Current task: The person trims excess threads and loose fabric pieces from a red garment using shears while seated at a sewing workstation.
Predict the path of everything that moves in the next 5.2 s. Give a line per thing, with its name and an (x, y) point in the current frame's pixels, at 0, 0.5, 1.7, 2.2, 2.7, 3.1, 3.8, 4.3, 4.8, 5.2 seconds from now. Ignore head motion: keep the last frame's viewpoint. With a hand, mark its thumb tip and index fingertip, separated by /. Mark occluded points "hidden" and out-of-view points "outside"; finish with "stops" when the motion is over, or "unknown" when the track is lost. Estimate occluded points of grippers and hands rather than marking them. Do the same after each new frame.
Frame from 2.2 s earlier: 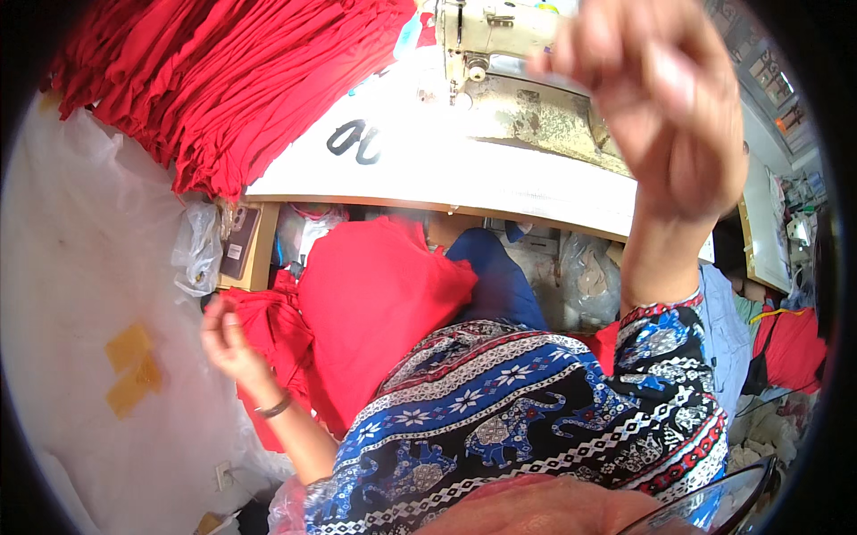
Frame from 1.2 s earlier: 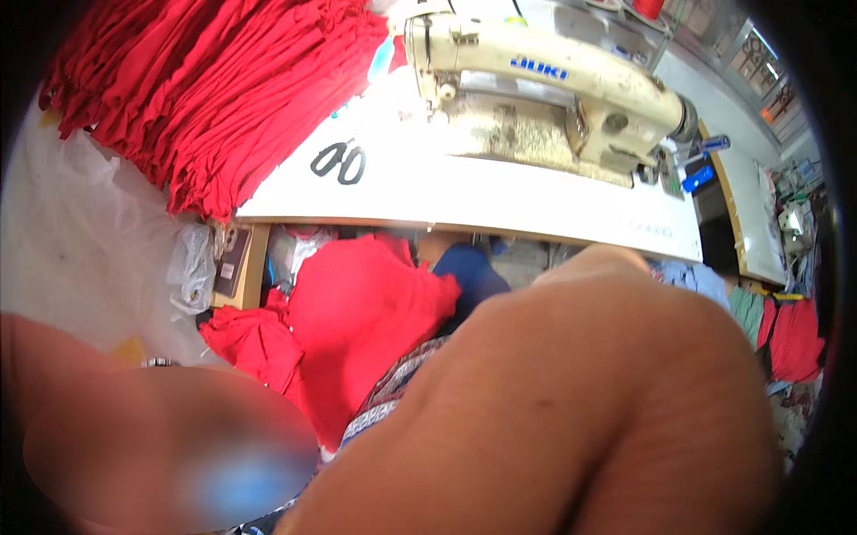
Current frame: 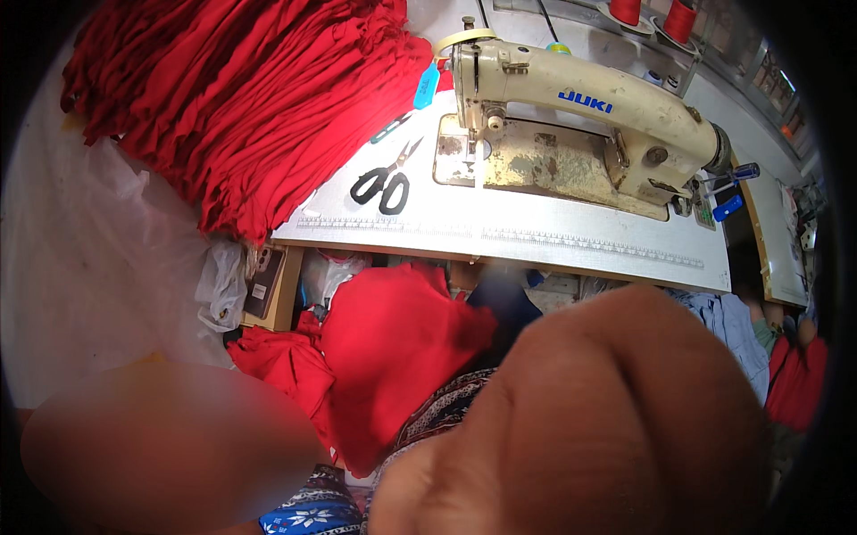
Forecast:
red shirt with white neck tape: (281, 364) (281, 364) (281, 364) (281, 364) (298, 391) (289, 397) (284, 398) (350, 381) (376, 378) (375, 381)
right hand: outside outside/(574, 530) unknown

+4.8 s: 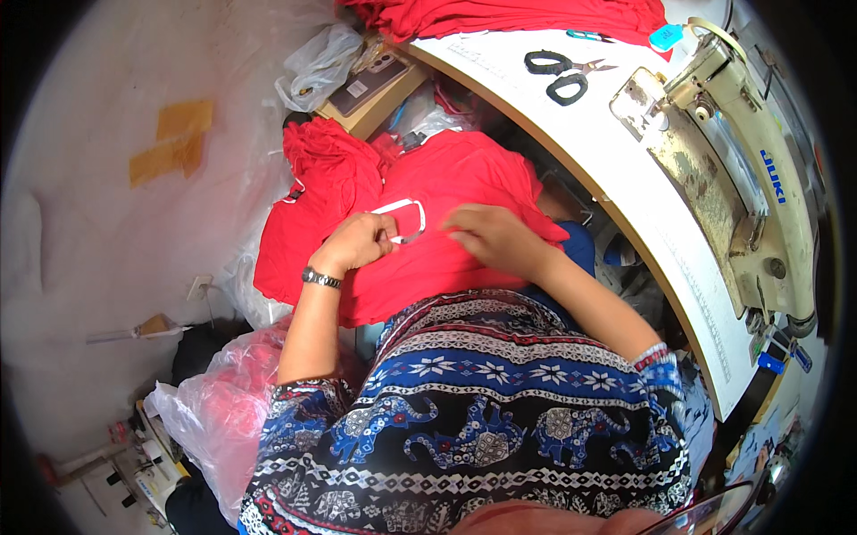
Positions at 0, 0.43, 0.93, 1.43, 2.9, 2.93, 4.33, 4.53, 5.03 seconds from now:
red shirt with white neck tape: (428, 234) (437, 235) (459, 235) (459, 236) (448, 237) (448, 238) (452, 239) stops
left hand: (391, 248)/(389, 236) (402, 224)/(393, 211) (457, 218)/(451, 196) (483, 220)/(489, 208) (461, 232)/(465, 221) (460, 233)/(464, 222) (465, 227)/(456, 209) (470, 231)/(467, 207) (470, 230)/(469, 211)
right hand: (455, 242)/(451, 227) (506, 216)/(505, 200) (490, 223)/(492, 216) (499, 223)/(500, 215) (488, 227)/(478, 214) (488, 227)/(478, 214) (491, 227)/(484, 218) stops

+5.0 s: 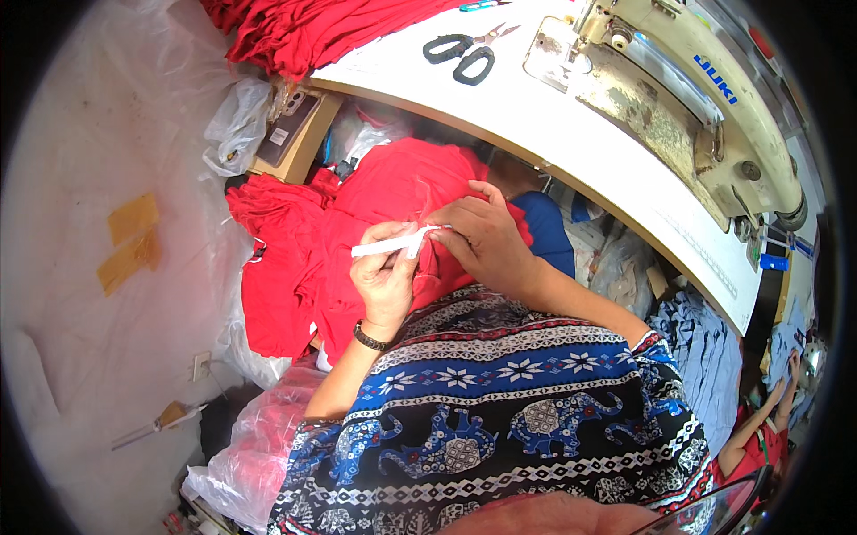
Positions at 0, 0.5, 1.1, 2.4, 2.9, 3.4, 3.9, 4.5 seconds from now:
black-handled scissors: (470, 49) (470, 49) (470, 49) (470, 49) (470, 49) (470, 49) (440, 68) (408, 258)
red shirt with white neck tape: (412, 254) (400, 244) (445, 240) (433, 227) (424, 235) (431, 231) (423, 233) (408, 227)
left hand: (418, 243)/(410, 226) (368, 217)/(367, 207) (294, 228)/(294, 204) (455, 211)/(461, 201) (459, 201)/(466, 201) (454, 147)/(447, 138) (424, 81)/(414, 71) (381, 299)/(382, 273)
right hand: (436, 236)/(431, 226) (457, 238)/(456, 202) (477, 289)/(464, 217) (472, 229)/(466, 223) (476, 220)/(467, 220) (475, 212)/(462, 213) (490, 208)/(476, 202) (474, 208)/(462, 210)

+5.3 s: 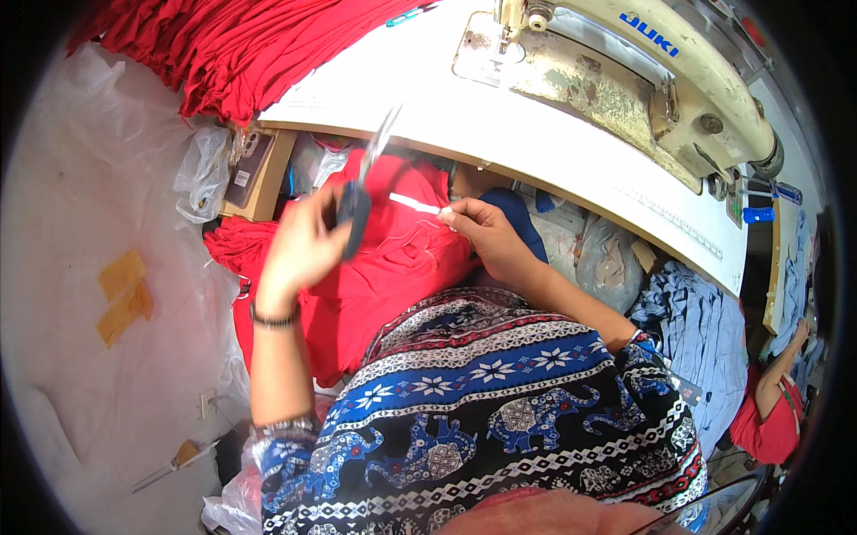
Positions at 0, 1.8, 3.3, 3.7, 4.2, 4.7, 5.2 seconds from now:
black-handled scissors: (362, 187) hidden (413, 67) stops
red shirt with white neck tape: (388, 261) (246, 134) (360, 275) stops
red shirt with white neck tape: (244, 261) (244, 261) (244, 261) (244, 261) (237, 302) (236, 297) (172, 309)
left hand: (358, 219)/(353, 209) (107, 346)/(89, 331) (249, 309)/(258, 299) (329, 283)/(305, 256) (266, 281)/(252, 285) (250, 281)/(249, 287) (190, 281)/(183, 243)
right hand: (447, 217)/(438, 218) outside (514, 237)/(505, 221) (508, 237)/(501, 223) (531, 243)/(524, 231) (588, 267)/(585, 258) (349, 242)/(312, 205)

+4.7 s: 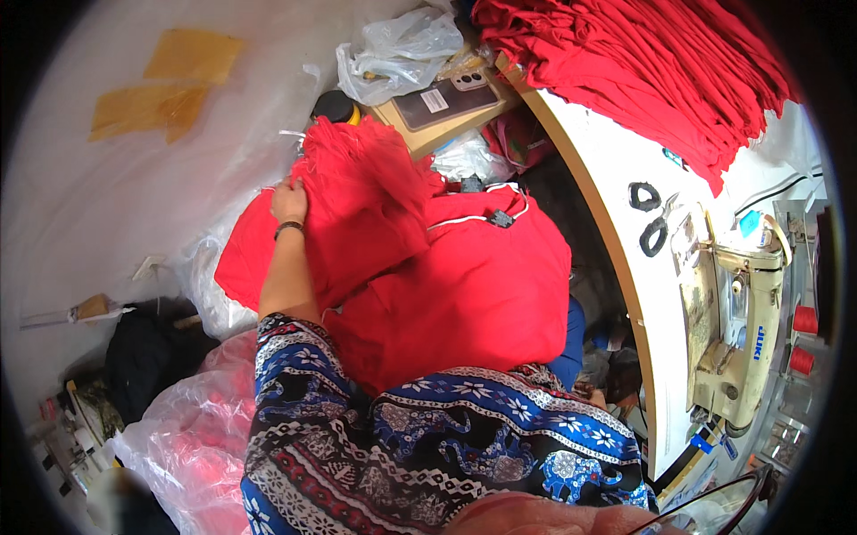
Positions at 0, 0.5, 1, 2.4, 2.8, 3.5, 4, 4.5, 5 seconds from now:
red shirt with white neck tape: (335, 214) (409, 237) (496, 265) (520, 277) (532, 282) (522, 283) (517, 278) (495, 272) (503, 279)
left hand: (301, 179)/(291, 182) (487, 247)/(515, 190) (498, 273)/(515, 259) (533, 321)/(550, 308) (530, 313)/(539, 306) (533, 322)/(543, 312) (514, 333)/(520, 330) (513, 313)/(522, 309) (518, 320)/(523, 314)
right hand: (574, 391)/(575, 383) (597, 334)/(614, 294) (555, 336)/(564, 318) (551, 330)/(550, 322) (561, 322)/(565, 313) (547, 327)/(547, 319) (556, 328)/(555, 320) (524, 307)/(519, 299) (532, 326)/(530, 307)

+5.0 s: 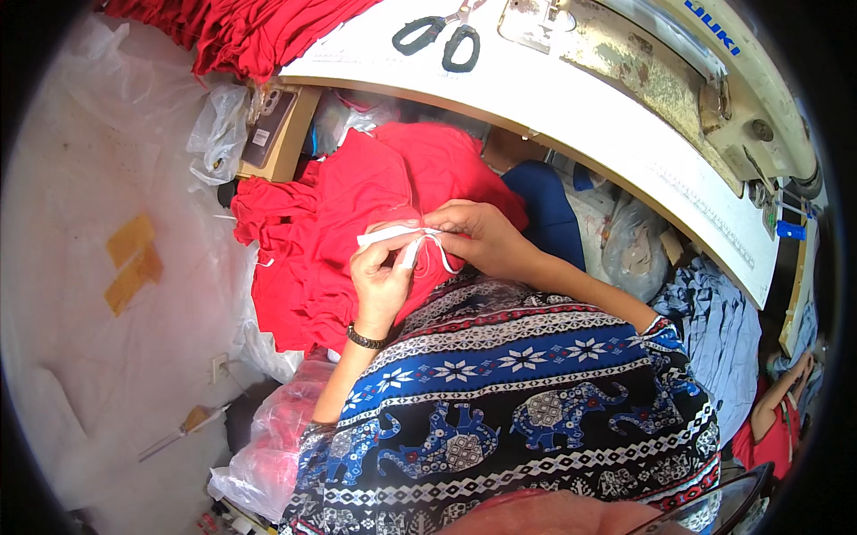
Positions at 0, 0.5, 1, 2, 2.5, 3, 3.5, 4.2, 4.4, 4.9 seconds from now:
red shirt with white neck tape: (382, 221) (382, 221) (382, 222) (359, 235) (333, 229) (393, 213) (395, 213) (404, 207) (405, 208) (414, 200)
left hand: (422, 244)/(416, 237) (417, 245)/(412, 238) (411, 245)/(401, 241) (332, 232)/(308, 239) (320, 215)/(274, 241) (422, 207)/(406, 202) (432, 203)/(417, 198) (472, 174)/(452, 156) (468, 174)/(454, 156) (474, 164)/(475, 159)
right hand: (436, 240)/(423, 225) (438, 239)/(423, 225) (435, 235)/(423, 220) (406, 189)/(371, 177) (490, 199)/(487, 173) (444, 203)/(442, 193) (456, 199)/(453, 193) (477, 192)/(474, 167) (483, 180)/(478, 168) (485, 178)/(479, 174)

